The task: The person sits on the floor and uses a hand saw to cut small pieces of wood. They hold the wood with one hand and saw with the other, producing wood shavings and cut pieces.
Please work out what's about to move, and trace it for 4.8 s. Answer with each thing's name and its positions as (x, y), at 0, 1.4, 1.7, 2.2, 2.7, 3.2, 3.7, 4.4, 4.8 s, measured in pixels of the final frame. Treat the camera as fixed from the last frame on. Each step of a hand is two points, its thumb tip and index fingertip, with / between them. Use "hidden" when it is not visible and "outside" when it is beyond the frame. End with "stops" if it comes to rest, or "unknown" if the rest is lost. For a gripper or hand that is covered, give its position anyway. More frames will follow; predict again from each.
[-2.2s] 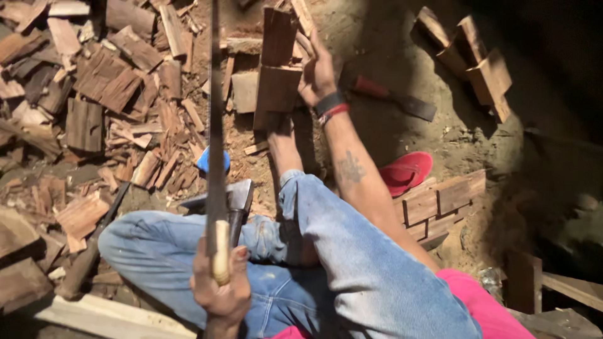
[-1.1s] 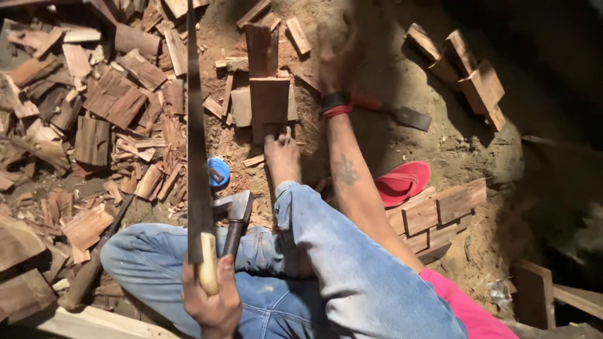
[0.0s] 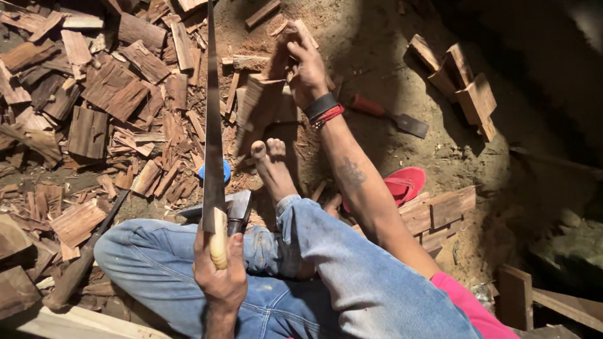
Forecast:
hand saw with pale handle: (214, 132) (289, 91) (291, 77) (288, 81) (288, 101) (284, 109) (285, 120) (301, 41) (285, 113)
stepped wooden workpiece: (268, 94) (270, 115) (270, 115) (268, 113) (270, 114) (266, 114) (267, 113) (264, 110) (266, 117)
left hand: (239, 238)/(209, 220) (283, 164)/(275, 139) (287, 142)/(279, 115) (284, 152)/(278, 125) (279, 184)/(275, 158) (280, 198)/(271, 173) (275, 218)/(270, 192) (291, 106)/(288, 63) (276, 196)/(269, 168)
right hand: (291, 43)/(290, 24) (303, 59)/(302, 56) (306, 61)/(305, 57) (306, 60)/(306, 57) (303, 59)/(304, 58) (302, 60)/(301, 58) (303, 60)/(303, 58) (304, 64)/(303, 64) (302, 65)/(303, 63)

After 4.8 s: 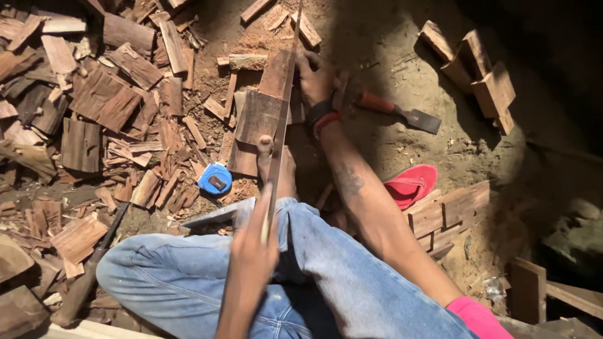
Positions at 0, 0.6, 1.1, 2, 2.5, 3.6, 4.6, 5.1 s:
hand saw with pale handle: (284, 118) (293, 64) (290, 77) (271, 166) (278, 147) (278, 142) (288, 156) (289, 141)
stepped wooden workpiece: (264, 113) (264, 111) (263, 111) (260, 108) (259, 113) (265, 107) (277, 90) (273, 86)
left hand: (277, 207)/(268, 179) (290, 132)/(282, 98) (283, 159)/(272, 131) (265, 272)/(253, 247) (272, 249)/(260, 222) (274, 244)/(264, 222) (284, 253)/(270, 230) (288, 256)/(271, 237)
right hand: (300, 56)/(302, 53) (301, 54)/(300, 49) (300, 54)/(301, 53) (297, 53)/(301, 52) (297, 52)/(298, 52) (299, 52)/(299, 49) (305, 27)/(306, 22) outside/(311, 5)

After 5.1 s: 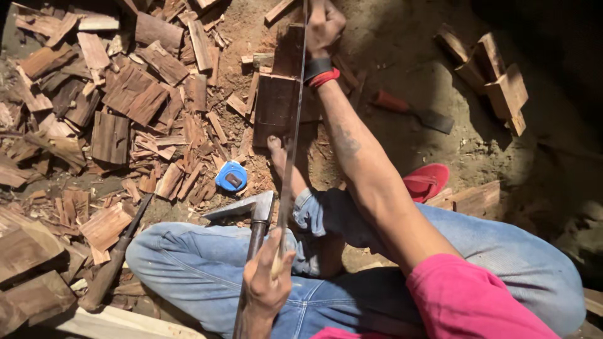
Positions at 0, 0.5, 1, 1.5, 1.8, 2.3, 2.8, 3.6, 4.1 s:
hand saw with pale handle: (295, 137) (300, 38) (301, 55) (302, 73) (288, 147) (292, 142) (294, 134) (316, 53) (313, 74)
stepped wooden workpiece: (282, 89) (278, 88) (281, 100) (283, 98) (282, 95) (282, 97) (286, 91) (287, 98) (289, 103)
left hand: (292, 249)/(276, 228) (301, 104)/(289, 75) (298, 128)/(288, 101) (294, 135)/(284, 107) (286, 237)/(274, 211) (287, 213)/(276, 187) (291, 213)/(277, 189) (305, 125)/(297, 95) (302, 150)/(296, 123)
right hand: outside/(318, 13) outside/(319, 7) (318, 7)/(319, 19) (314, 8)/(325, 9) (326, 1)/(325, 18) outside/(324, 18) outside/(329, 11) (327, 10)/(328, 16) (310, 22)/(328, 16)

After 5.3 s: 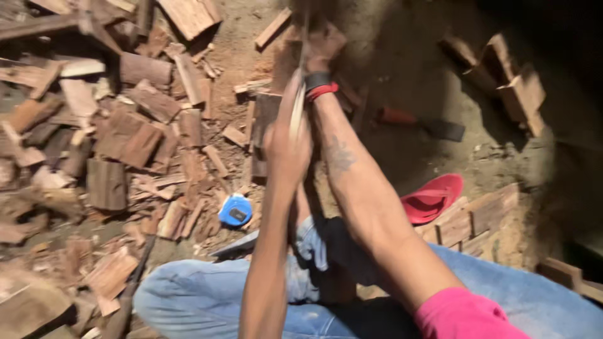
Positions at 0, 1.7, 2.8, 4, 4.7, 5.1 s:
hand saw with pale handle: (304, 52) (293, 163) (292, 156) (290, 191) (302, 70) (293, 184)
left hand: (305, 125)/(292, 88) (297, 257)/(279, 229) (297, 258)/(280, 241) (295, 266)/(293, 248) (303, 153)/(293, 124) (295, 252)/(283, 228)

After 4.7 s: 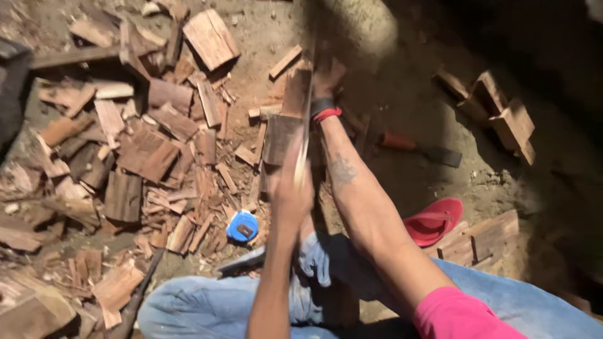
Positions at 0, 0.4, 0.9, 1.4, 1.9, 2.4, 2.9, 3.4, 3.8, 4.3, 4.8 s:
hand saw with pale handle: (309, 94) (296, 200) (287, 219) (293, 210) (294, 209) (290, 187) (297, 143) (304, 113) (311, 78) (308, 99) (307, 122)
left hand: (307, 170)/(298, 143) (294, 267)/(284, 242) (286, 285)/(272, 262) (291, 253)/(282, 234) (297, 259)/(286, 235) (293, 258)/(282, 238) (294, 230)/(281, 209) (299, 196)/(289, 169) (307, 165)/(296, 131) (308, 178)/(299, 143) (308, 201)/(297, 173)
right hand: (325, 43)/(321, 59) (325, 49)/(321, 66) (317, 59)/(314, 67) (323, 50)/(334, 43) (318, 55)/(332, 37) (319, 51)/(330, 50) (323, 46)/(323, 52) (324, 41)/(329, 52) (327, 45)/(313, 60) (329, 42)/(320, 64) (328, 40)/(320, 64)

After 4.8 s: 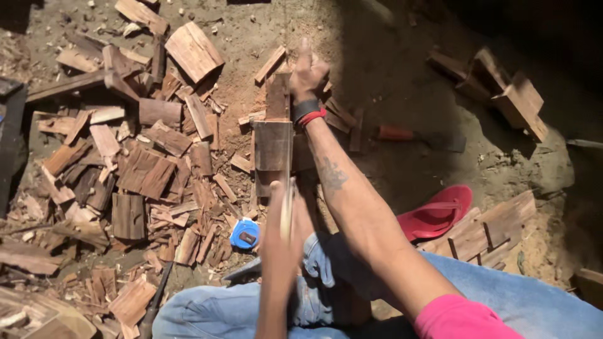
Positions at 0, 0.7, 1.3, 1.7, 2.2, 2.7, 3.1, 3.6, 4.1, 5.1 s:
hand saw with pale handle: (286, 127) (292, 229) (289, 116) (289, 147) (298, 246) (299, 246) (296, 196) (294, 228) (290, 247) (209, 249)
stepped wooden workpiece: (276, 137) (276, 131) (271, 141) (270, 149) (267, 134) (274, 143) (273, 145) (269, 142) (267, 143) (280, 145)
left hand: (297, 206)/(282, 179) (314, 300)/(288, 276) (304, 174)/(284, 144) (308, 211)/(287, 183) outside/(301, 318) (308, 332)/(289, 308) (319, 290)/(293, 266) outside/(294, 329) outside/(292, 329) outside
right hand: (307, 37)/(303, 61) (298, 36)/(295, 62) (302, 48)/(293, 73) (299, 65)/(292, 90) (306, 53)/(299, 77) (311, 59)/(297, 79) (314, 53)/(300, 65) (297, 52)/(292, 75) (303, 56)/(294, 78) (279, 149)/(269, 127)

